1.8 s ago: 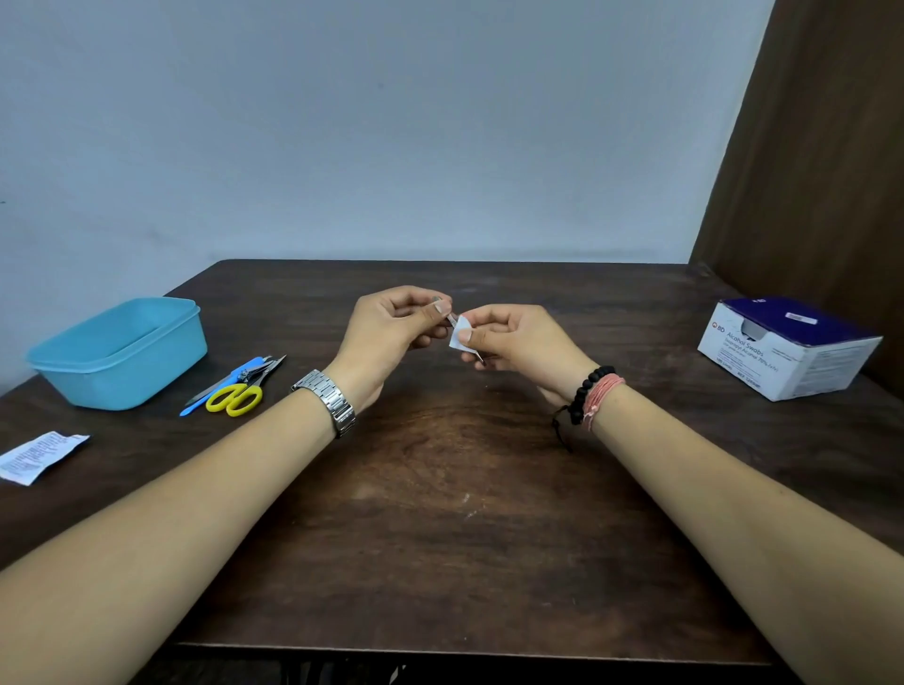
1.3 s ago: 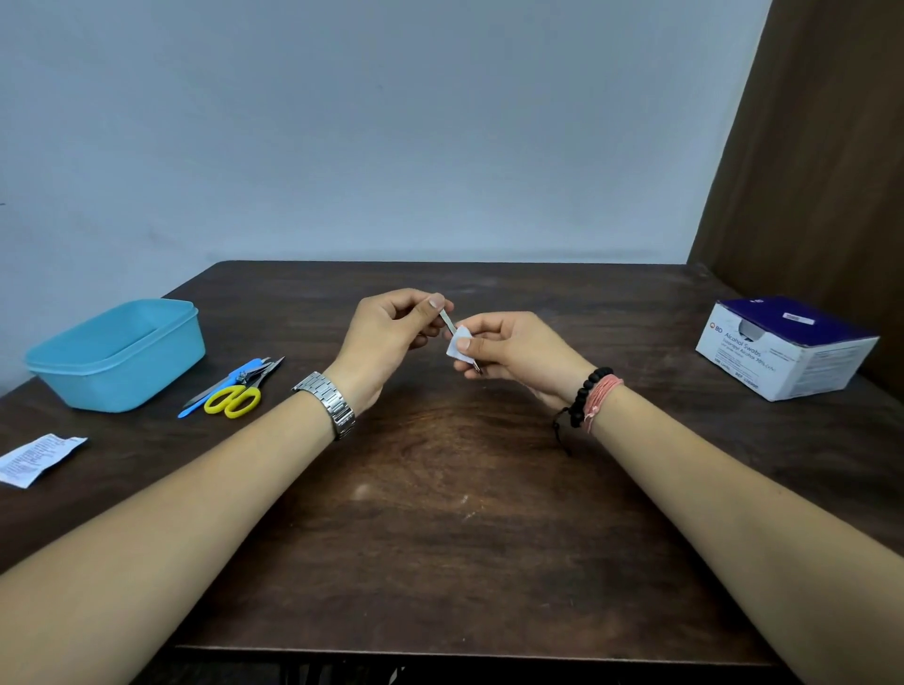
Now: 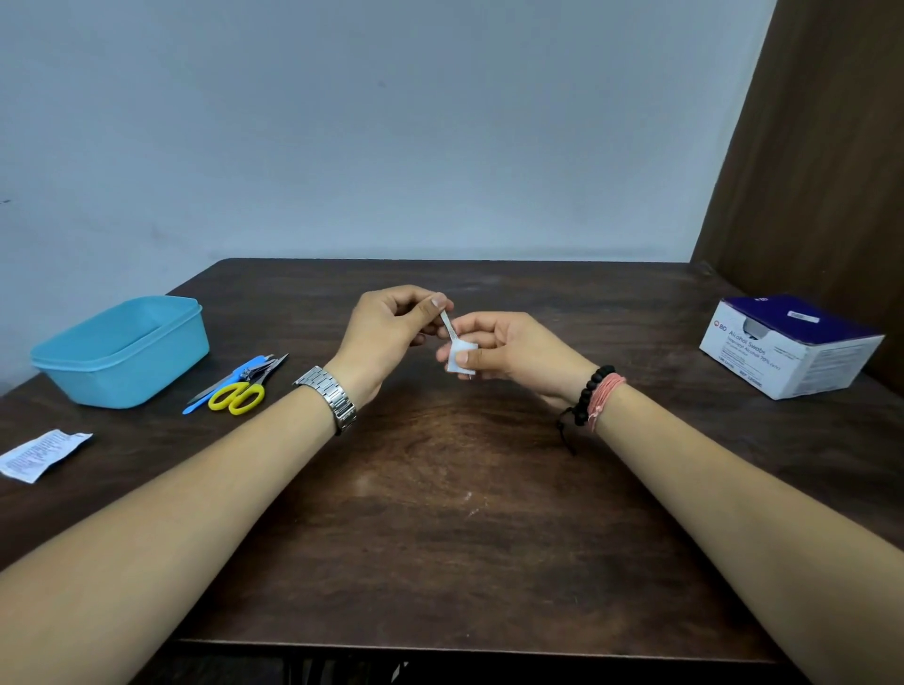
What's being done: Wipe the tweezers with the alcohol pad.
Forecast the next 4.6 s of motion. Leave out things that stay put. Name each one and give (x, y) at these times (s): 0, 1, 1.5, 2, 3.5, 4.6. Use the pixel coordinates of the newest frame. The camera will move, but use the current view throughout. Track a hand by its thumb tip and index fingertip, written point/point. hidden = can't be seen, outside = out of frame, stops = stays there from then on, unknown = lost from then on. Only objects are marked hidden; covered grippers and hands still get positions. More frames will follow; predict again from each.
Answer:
silver metal tweezers: (453, 333) (457, 332) (471, 341) (465, 334) (479, 348) (467, 334)
white alcohol pad: (460, 357) (462, 346) (466, 324) (476, 354) (472, 331) (483, 353)
left hand: (440, 296)/(450, 307) (444, 294)/(452, 305) (453, 302)/(461, 311) (450, 298)/(455, 309) (459, 320)/(462, 319) (451, 308)/(454, 312)
right hand: (455, 354)/(441, 337) (457, 343)/(445, 337) (460, 323)/(454, 343) (469, 340)/(448, 337) (464, 331)/(459, 333) (479, 348)/(456, 331)

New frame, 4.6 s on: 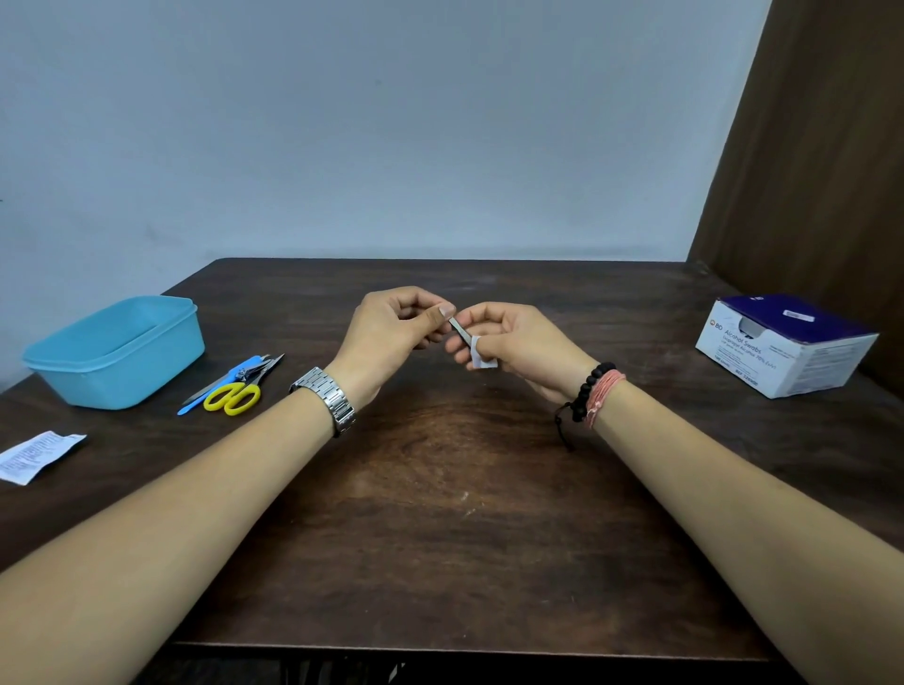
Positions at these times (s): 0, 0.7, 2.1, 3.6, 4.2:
white alcohol pad: (480, 353) (465, 334) (473, 343) (460, 333) (466, 353)
right hand: (476, 348)/(453, 331) (467, 338)/(453, 323) (473, 337)/(457, 343) (461, 335)/(449, 334) (459, 351)/(451, 336)

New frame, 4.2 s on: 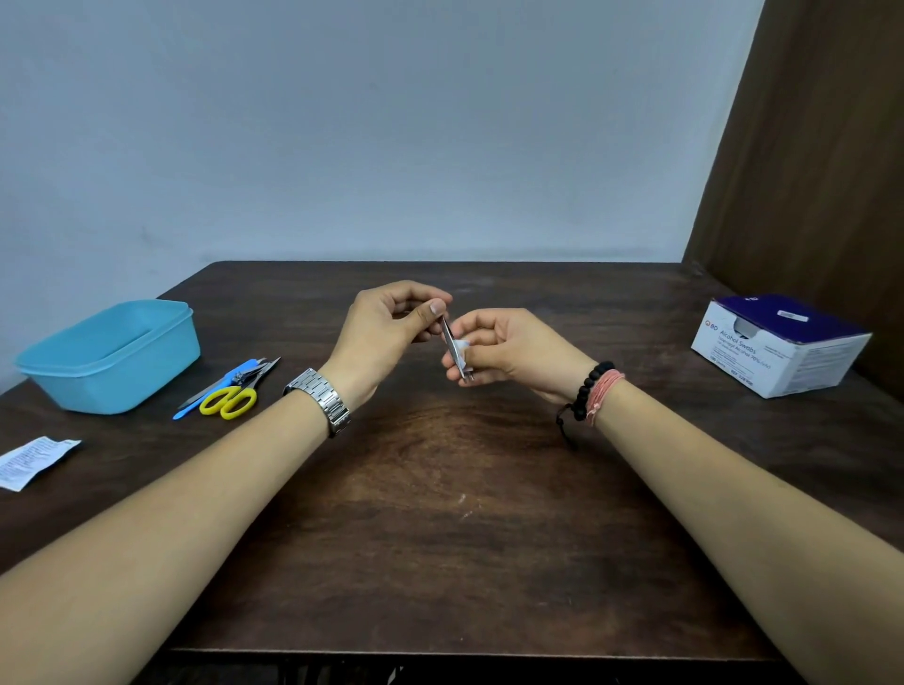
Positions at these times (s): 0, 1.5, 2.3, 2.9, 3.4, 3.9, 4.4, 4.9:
silver metal tweezers: (453, 347) (460, 331) (455, 328) (461, 335) (464, 335) (457, 323) (451, 323) (457, 336)
white alcohol pad: (462, 354) (458, 343) (454, 334) (453, 331) (453, 322) (451, 333) stops
left hand: (438, 304)/(448, 300) (458, 321)/(458, 291) (449, 323)/(447, 291) (450, 319)/(451, 294) (446, 310)/(454, 276) (453, 312)/(458, 272) (451, 311)/(449, 265) (452, 320)/(451, 308)
right hand: (455, 353)/(447, 338) (461, 344)/(456, 335) (463, 347)/(451, 331) (462, 321)/(449, 335) (456, 329)/(443, 331) (455, 327)/(441, 331) (455, 322)/(449, 324) (452, 332)/(454, 328)

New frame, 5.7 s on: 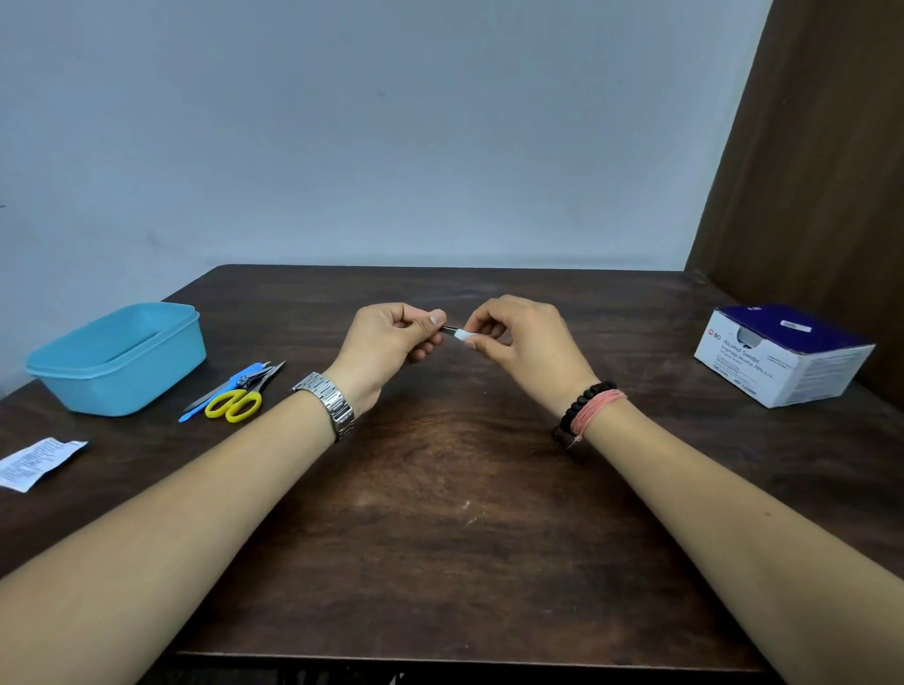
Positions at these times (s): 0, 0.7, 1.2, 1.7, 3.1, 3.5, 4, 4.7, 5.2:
left hand: (442, 315)/(440, 327) (437, 315)/(447, 312) (440, 316)/(447, 315) (426, 304)/(434, 299) (451, 327)/(454, 316) (448, 324)/(454, 314) (452, 329)/(461, 318) (442, 320)/(449, 309) (446, 327)/(449, 316)
right hand: (465, 340)/(470, 335) (470, 328)/(478, 334) (470, 332)/(477, 338) (472, 322)/(481, 331) (464, 337)/(470, 337) (467, 336)/(477, 335) (464, 336)/(470, 323) (469, 336)/(469, 325) (464, 347)/(463, 337)

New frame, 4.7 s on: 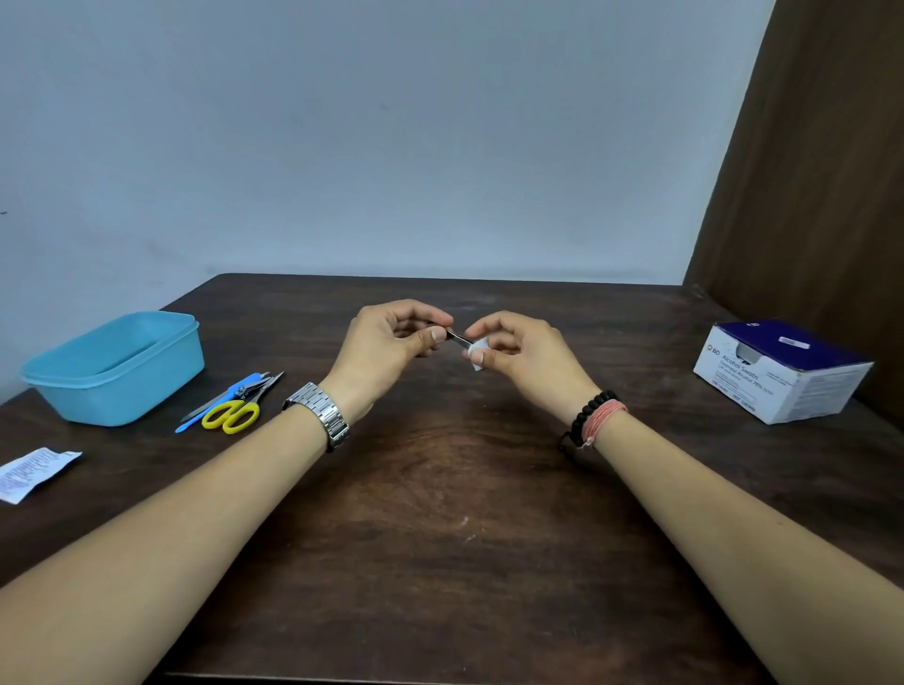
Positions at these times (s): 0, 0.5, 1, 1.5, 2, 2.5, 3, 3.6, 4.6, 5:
silver metal tweezers: (463, 342) (461, 350) (460, 346) (458, 346) (463, 350) (477, 341) (486, 334) (492, 343) (477, 340) (480, 347)
white alcohol pad: (477, 352) (472, 363) (469, 355) (477, 366) (466, 352) (479, 341) (483, 316) (502, 306) (493, 319) (490, 319)
left hand: (442, 333)/(449, 322) (446, 340)/(449, 329) (450, 339)/(452, 326) (437, 325)/(441, 314) (453, 338)/(456, 328) (455, 335)/(460, 313) (496, 367)/(483, 345) (489, 371)/(488, 372) (477, 351)/(469, 365) (484, 364)/(467, 352)
right hand: (469, 350)/(468, 338) (464, 360)/(462, 350) (466, 352)/(460, 350) (469, 365)/(451, 344) (464, 350)/(460, 358) (471, 335)/(464, 339) (479, 314)/(474, 325) (496, 305)/(488, 316) (489, 313)/(471, 313) (486, 315)/(475, 322)

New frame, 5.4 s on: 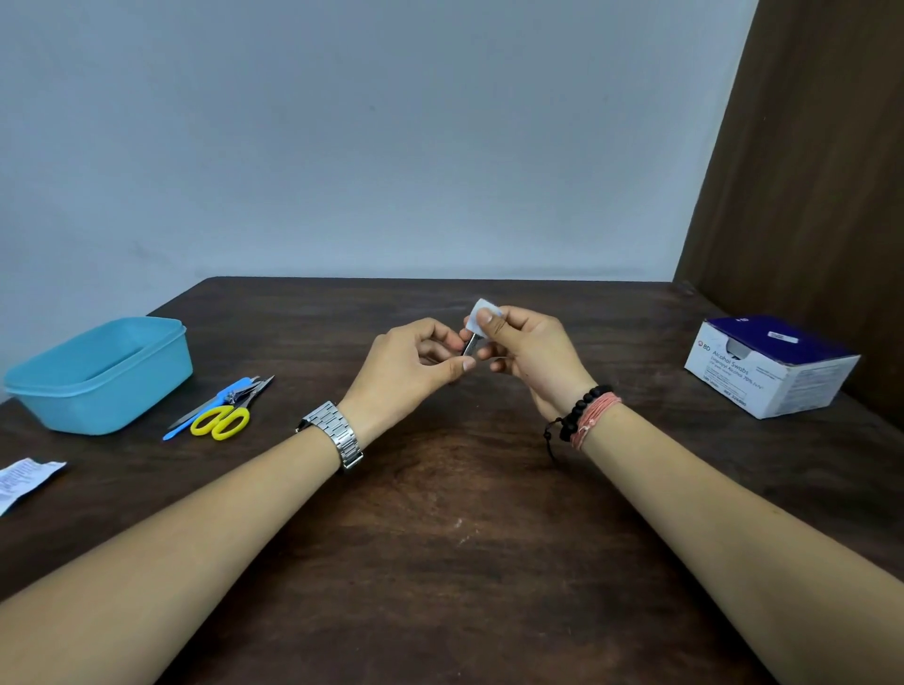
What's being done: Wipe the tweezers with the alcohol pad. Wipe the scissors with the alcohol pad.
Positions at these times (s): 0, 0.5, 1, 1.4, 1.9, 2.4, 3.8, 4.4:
silver metal tweezers: (470, 345) (469, 349) (470, 343) (384, 287) (90, 338) hidden hidden hidden
white alcohol pad: (483, 316) (478, 319) (492, 308) (487, 315) (465, 330) (465, 331) (456, 340) (460, 362)
silver metal tweezers: (208, 404) (208, 404) (208, 404) (208, 404) (208, 404) (208, 404) (279, 358) (445, 359)
left hand: (471, 361)/(461, 349) (471, 364)/(467, 358) (471, 362)/(464, 359) (383, 307)/(377, 302) (90, 356)/(59, 350) (167, 329)/(153, 333) (275, 357)/(292, 336) (441, 364)/(443, 339)
right hand: (479, 315)/(466, 321) (476, 314)/(464, 325) (489, 303)/(471, 308) (484, 311)/(471, 309) (464, 324)/(451, 324) (462, 324)/(448, 325) (456, 336)/(441, 334) (462, 358)/(458, 361)

